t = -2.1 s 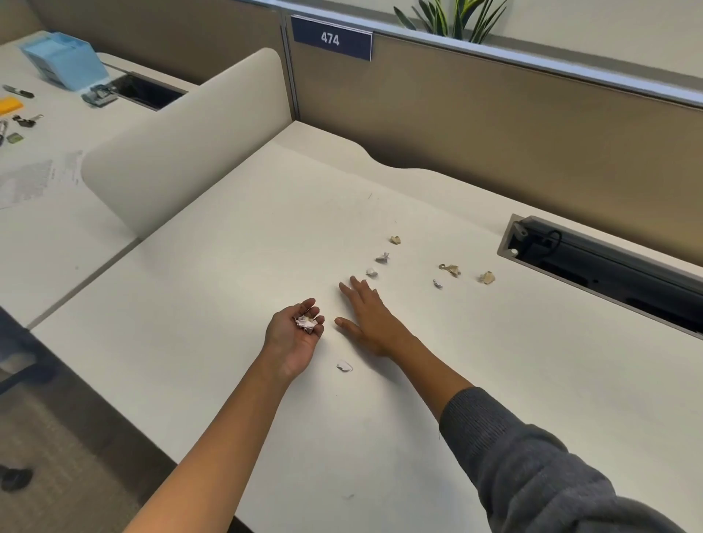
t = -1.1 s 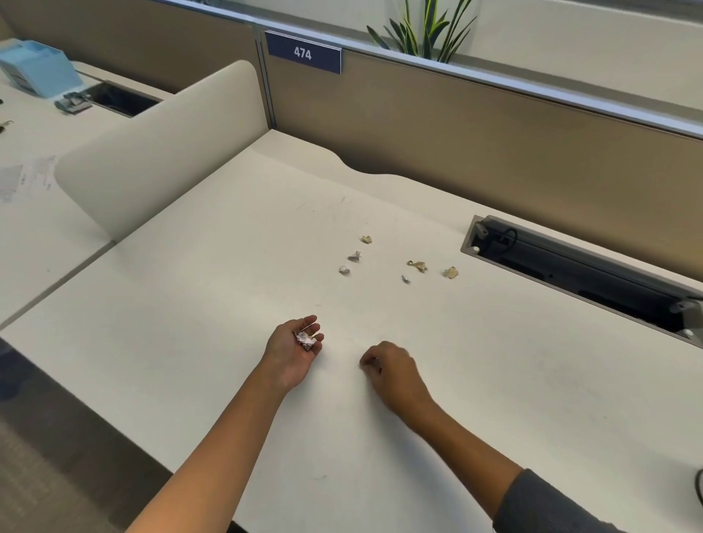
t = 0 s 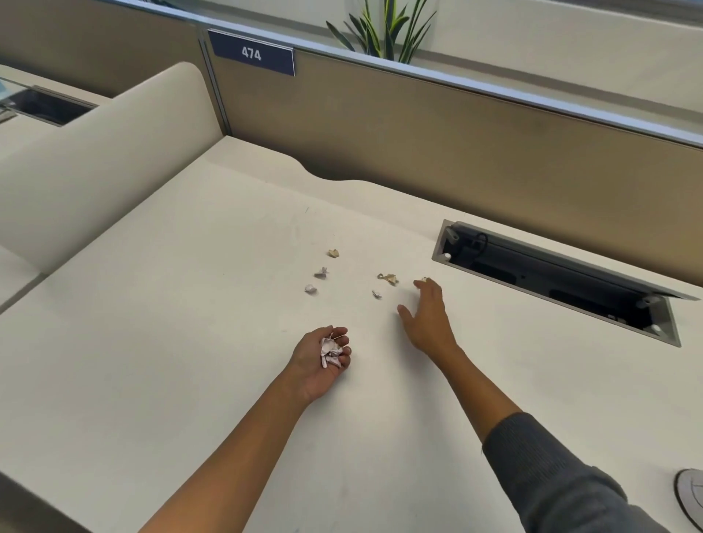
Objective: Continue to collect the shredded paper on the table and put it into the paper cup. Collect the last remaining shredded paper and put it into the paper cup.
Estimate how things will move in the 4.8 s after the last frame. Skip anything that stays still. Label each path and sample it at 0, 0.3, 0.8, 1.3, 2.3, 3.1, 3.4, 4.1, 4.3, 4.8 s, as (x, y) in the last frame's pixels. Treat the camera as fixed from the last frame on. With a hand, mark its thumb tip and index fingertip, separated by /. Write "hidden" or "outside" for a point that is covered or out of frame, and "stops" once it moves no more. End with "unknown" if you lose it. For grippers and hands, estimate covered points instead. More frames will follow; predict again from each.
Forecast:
bunch of shredded paper: (331, 352) (330, 347) (321, 350) (333, 355) (530, 427) outside outside hidden hidden hidden
twisted tan paper scrap: (388, 278) (388, 278) (366, 296) (333, 324) hidden hidden hidden hidden hidden hidden
tiny white paper scrap: (376, 295) (371, 298) (363, 304) hidden hidden hidden hidden hidden hidden hidden
left hand: (335, 331)/(345, 333) (334, 326)/(344, 329) (326, 330)/(336, 330) (332, 331)/(345, 330) (528, 372)/(575, 410) (517, 457)/(509, 401) (514, 456)/(511, 404) (508, 454)/(507, 402) stops
right hand: (401, 305)/(417, 283) (379, 291)/(394, 267) (379, 309)/(373, 311) (335, 337)/(333, 334) (524, 395)/(535, 387) outside outside outside outside outside

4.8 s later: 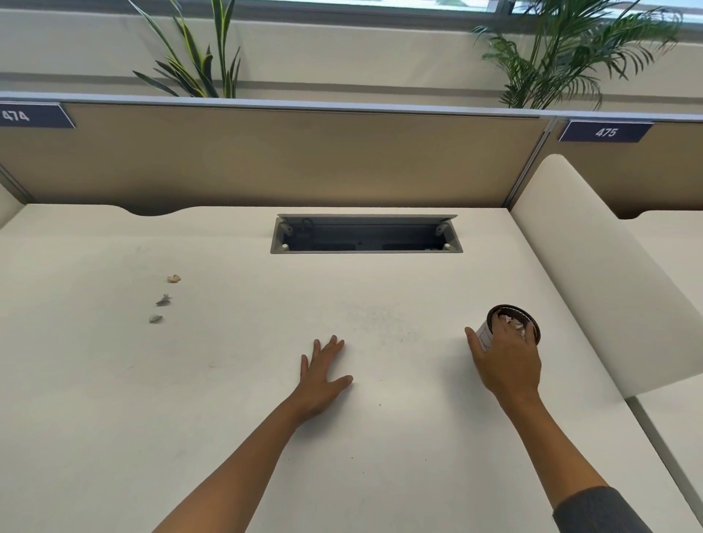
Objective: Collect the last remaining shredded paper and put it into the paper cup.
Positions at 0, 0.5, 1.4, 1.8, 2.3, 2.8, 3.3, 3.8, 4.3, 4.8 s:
crumpled white paper scrap: (156, 319) (156, 319) hidden hidden (154, 333) (147, 331) (195, 329) hidden hidden hidden
crumpled yellowish paper scrap: (174, 278) (174, 278) (174, 278) (174, 278) (174, 278) hidden hidden hidden hidden (447, 376)
left hand: (348, 376)/(343, 340) (301, 365)/(304, 339) (152, 328)/(169, 300) (140, 340)/(154, 342) (147, 333)/(148, 330) (140, 334)/(141, 331) (190, 331)/(191, 325) (296, 358)/(314, 351) (392, 350)/(401, 341) (395, 373)/(377, 334)
right hand: (472, 332)/(497, 325) (457, 314)/(467, 301) (261, 350)/(257, 337) (236, 350)/(231, 343) (188, 306)/(183, 290) (179, 289)/(173, 286) (208, 337)/(198, 337) (304, 344)/(297, 341) (381, 354)/(368, 345) (449, 357)/(446, 352)

